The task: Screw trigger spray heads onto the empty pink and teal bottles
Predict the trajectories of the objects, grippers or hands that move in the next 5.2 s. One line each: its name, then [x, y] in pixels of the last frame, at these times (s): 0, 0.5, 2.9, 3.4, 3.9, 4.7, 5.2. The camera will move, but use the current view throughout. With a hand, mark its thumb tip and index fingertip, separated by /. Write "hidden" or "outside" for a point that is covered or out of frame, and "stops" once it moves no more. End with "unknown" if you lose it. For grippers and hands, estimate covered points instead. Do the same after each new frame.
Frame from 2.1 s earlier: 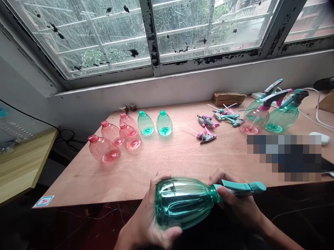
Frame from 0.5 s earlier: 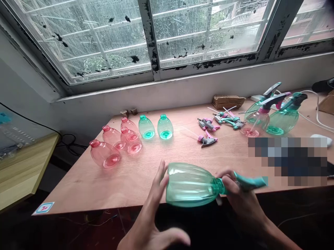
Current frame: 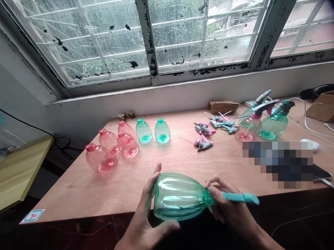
teal bottle with trigger spray head: [184, 197] [183, 204] [235, 133] stops
translucent pink bottle: [101, 159] [101, 159] [157, 172] [162, 167] [164, 171] [180, 178] [182, 184]
pink and grey trigger spray head: [204, 145] [204, 145] [208, 163] [231, 162] [230, 165] [212, 177] [215, 182]
left hand: [174, 227]/[157, 174] [165, 199]/[164, 179] [161, 184]/[147, 164] [162, 180]/[151, 159] [161, 182]/[152, 159] [170, 200]/[159, 162] [172, 202]/[160, 162]
right hand: [208, 191]/[206, 194] [208, 198]/[209, 200] [206, 167]/[202, 159] [232, 153]/[228, 158] [229, 154]/[225, 160] [204, 178]/[202, 171] [204, 182]/[203, 175]

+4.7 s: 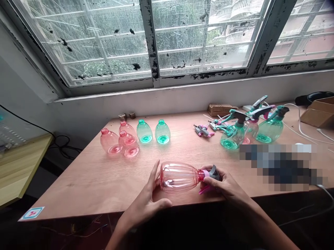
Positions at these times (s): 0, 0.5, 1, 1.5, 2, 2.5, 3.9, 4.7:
translucent pink bottle: [180, 177] [181, 182] [180, 184] [181, 174] [171, 178] [175, 176] [176, 177] [177, 178]
left hand: [170, 198]/[159, 162] [172, 201]/[160, 162] [172, 202]/[165, 167] [167, 175]/[171, 168] [171, 189]/[159, 159] [168, 179]/[160, 159] [176, 192]/[158, 157] [174, 192]/[159, 159]
right hand: [203, 177]/[201, 171] [203, 181]/[202, 175] [201, 189]/[200, 179] [199, 186]/[201, 176] [193, 186]/[195, 180] [195, 183]/[196, 176] [198, 181]/[198, 176] [199, 180]/[198, 175]

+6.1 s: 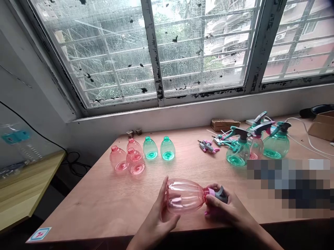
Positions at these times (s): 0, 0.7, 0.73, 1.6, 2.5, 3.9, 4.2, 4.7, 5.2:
left hand: [181, 215]/[165, 177] [182, 221]/[164, 178] [181, 218]/[165, 178] [182, 223]/[165, 178] [181, 218]/[166, 178] [180, 218]/[167, 179] [177, 213]/[169, 181] [178, 209]/[168, 179] [180, 214]/[168, 179]

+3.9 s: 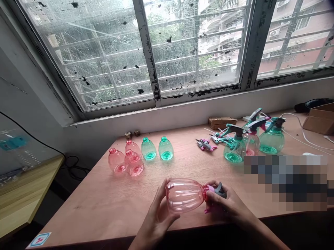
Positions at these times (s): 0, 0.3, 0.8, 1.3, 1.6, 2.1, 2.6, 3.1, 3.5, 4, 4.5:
left hand: [178, 217]/[165, 180] [176, 213]/[167, 181] [176, 209]/[166, 179] [178, 213]/[166, 179] [176, 212]/[165, 180] [175, 213]/[166, 179] [175, 209]/[167, 180] [174, 209]/[169, 180] [177, 217]/[164, 179] [177, 216]/[165, 180] [175, 214]/[165, 180]

